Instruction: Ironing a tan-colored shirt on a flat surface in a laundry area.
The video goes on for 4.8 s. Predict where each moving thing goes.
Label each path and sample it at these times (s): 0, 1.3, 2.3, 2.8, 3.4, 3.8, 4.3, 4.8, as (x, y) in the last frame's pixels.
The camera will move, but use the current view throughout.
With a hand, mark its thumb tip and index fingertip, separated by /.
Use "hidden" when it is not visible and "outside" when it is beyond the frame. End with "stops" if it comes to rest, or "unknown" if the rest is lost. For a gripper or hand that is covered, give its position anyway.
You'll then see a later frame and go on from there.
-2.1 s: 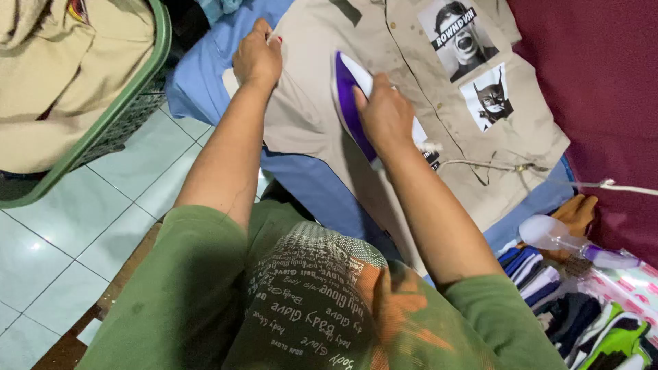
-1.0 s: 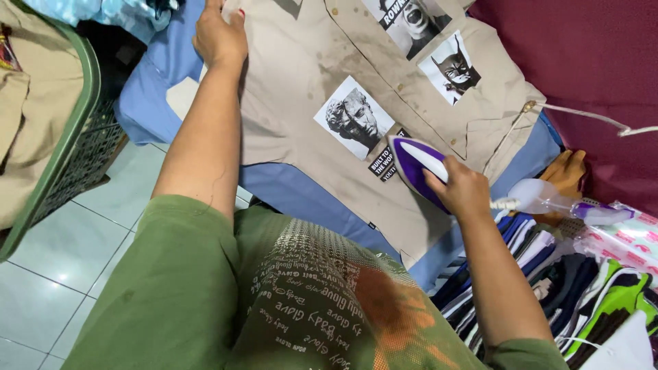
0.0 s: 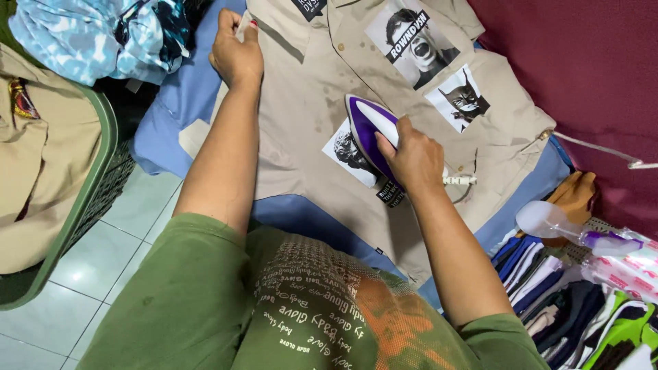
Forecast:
purple and white iron: (380, 139) (338, 95) (401, 144) (358, 104) (449, 189) (393, 137) (485, 212) (402, 190)
tan shirt with black-and-white prints: (378, 118) (379, 113) (379, 113) (379, 113) (379, 113) (379, 113) (379, 113) (393, 103)
left hand: (253, 23)/(242, 24) (301, 92)/(278, 54) (303, 94)/(268, 56) (297, 94)/(270, 59) (306, 95)/(279, 62) (345, 145)/(322, 106) (338, 149)/(318, 111) (307, 156)/(310, 136)
right hand: (378, 136)/(399, 128) (327, 73)/(351, 68) (400, 138)/(422, 130) (350, 82)/(373, 72) (447, 181)/(467, 175) (391, 120)/(411, 113) (485, 202)/(503, 201) (392, 180)/(408, 172)

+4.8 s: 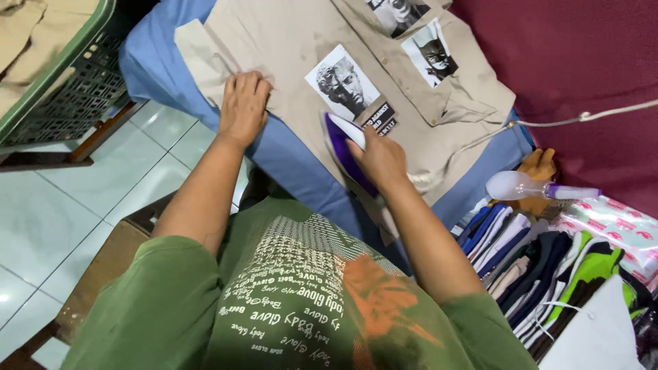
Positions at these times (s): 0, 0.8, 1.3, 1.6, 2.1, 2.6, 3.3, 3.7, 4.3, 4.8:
purple and white iron: (357, 154) (289, 110) (359, 192) (281, 88) (352, 160) (282, 76) (377, 155) (360, 127) (323, 83) (298, 84)
tan shirt with black-and-white prints: (360, 70) (356, 73) (357, 79) (360, 78) (361, 83) (344, 90) (347, 95) stops
left hand: (266, 110)/(270, 88) (224, 87)/(227, 81) (223, 61)/(218, 48) (212, 33)/(211, 4) (219, 11)/(220, 12) (217, 21)/(204, 10) (278, 79)/(282, 38) (262, 61)/(249, 7) (260, 55)/(248, 7) (248, 39)/outside
right hand: (348, 143)/(365, 137) (278, 96)/(301, 87) (356, 186)/(375, 185) (274, 75)/(298, 74) (354, 151)/(375, 150) (274, 60)/(300, 55) (379, 145)/(398, 148) (359, 120)/(381, 121) (319, 74)/(343, 69) (292, 72)/(316, 66)

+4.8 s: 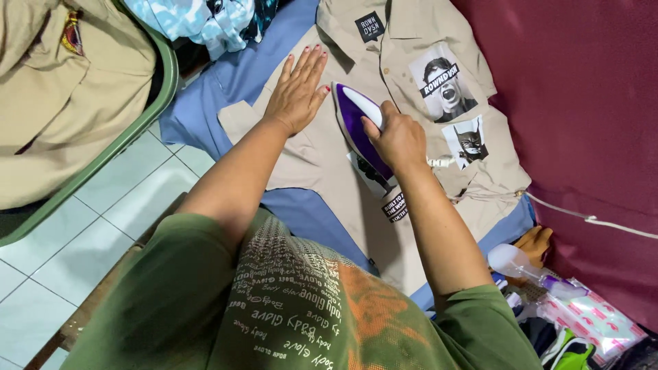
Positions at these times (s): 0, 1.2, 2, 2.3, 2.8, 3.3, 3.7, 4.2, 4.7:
purple and white iron: (366, 131) (390, 133) (385, 148) (402, 166) (431, 233) (359, 135) (384, 183) (416, 232) (408, 219)
left hand: (326, 88)/(323, 51) (327, 100)/(327, 62) (323, 100)/(325, 62) (324, 100)/(327, 61) (330, 99)/(335, 59) (328, 94)/(335, 57) (326, 95)/(335, 59) (348, 113)/(358, 76) (367, 142)/(381, 107)
right hand: (363, 121)/(384, 117) (393, 121)/(412, 120) (389, 136)/(407, 140) (410, 151)/(427, 159) (448, 223)/(458, 234) (375, 124)/(390, 125) (407, 175)/(416, 179) (440, 228)/(450, 231) (429, 216)/(438, 221)

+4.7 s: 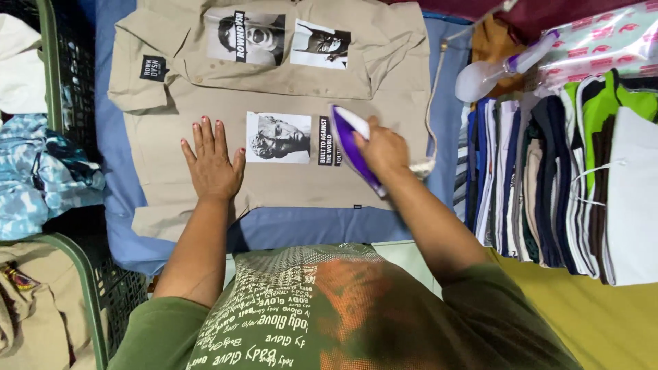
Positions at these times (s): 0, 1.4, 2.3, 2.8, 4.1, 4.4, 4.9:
purple and white iron: (360, 148) (476, 83) (476, 83) (476, 83) (476, 83) (504, 102) (509, 91)
tan shirt with black-and-white prints: (283, 108) (294, 73) (298, 93) (298, 100) (313, 121) stops
left hand: (242, 151)/(218, 121) (188, 129)/(162, 103) (186, 146)/(187, 142) (184, 156)/(179, 154) (274, 131)/(263, 114) (351, 141)/(351, 108) (354, 113)/(364, 101)
right hand: (355, 135)/(371, 128) (410, 131)/(425, 131) (415, 143)/(426, 135) (419, 152)/(428, 149) (414, 134)/(415, 127) (473, 112)/(489, 94) (478, 107)/(484, 107)

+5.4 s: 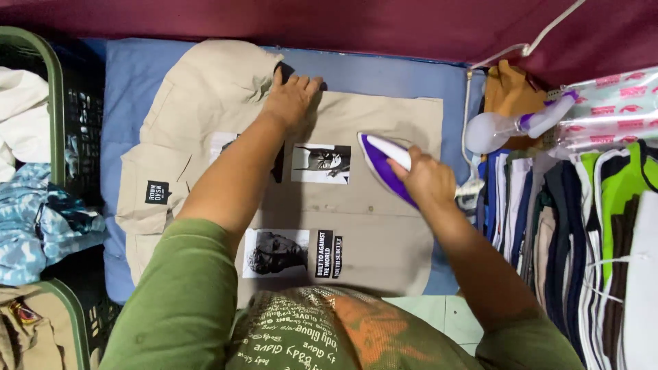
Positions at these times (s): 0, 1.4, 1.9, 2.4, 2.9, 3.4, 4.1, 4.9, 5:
purple and white iron: (399, 170) (261, 123) (176, 123) (180, 114) (418, 156) (353, 219) (208, 248) (154, 249) (144, 243)
tan shirt with black-and-white prints: (283, 193) (302, 199) (313, 189) (300, 188) (300, 191) (293, 194) (288, 195) (282, 200) (281, 199)
left hand: (304, 116)/(316, 78) (179, 80)/(169, 81) (168, 102)/(166, 109) (171, 141)/(159, 138) (166, 156)/(147, 151) (196, 186)/(180, 189) (195, 187)/(190, 192) (167, 170)/(170, 181) (166, 173)/(162, 177)
right hand: (389, 162)/(412, 156) (291, 129)/(306, 104) (216, 125)/(232, 100) (201, 103)/(217, 80) (440, 127)/(468, 121) (385, 192)/(403, 176) (266, 216)/(282, 195) (237, 201)/(246, 180) (221, 198)/(226, 175)

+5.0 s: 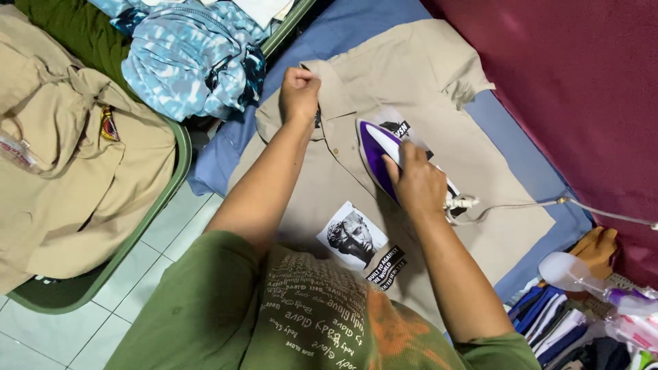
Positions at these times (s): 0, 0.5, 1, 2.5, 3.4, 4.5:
purple and white iron: (391, 161) (352, 98) (363, 104) (411, 75) (432, 132) (502, 279)
left hand: (321, 79)/(312, 78) (309, 80)/(297, 63) (316, 83)/(313, 68) (319, 89)/(310, 61) (318, 97)/(307, 67) (341, 120)/(327, 69)
right hand: (386, 158)/(407, 147) (346, 89)/(364, 81) (357, 90)/(376, 76) (415, 53)/(438, 48) (427, 129)/(447, 114) (508, 269)/(528, 277)

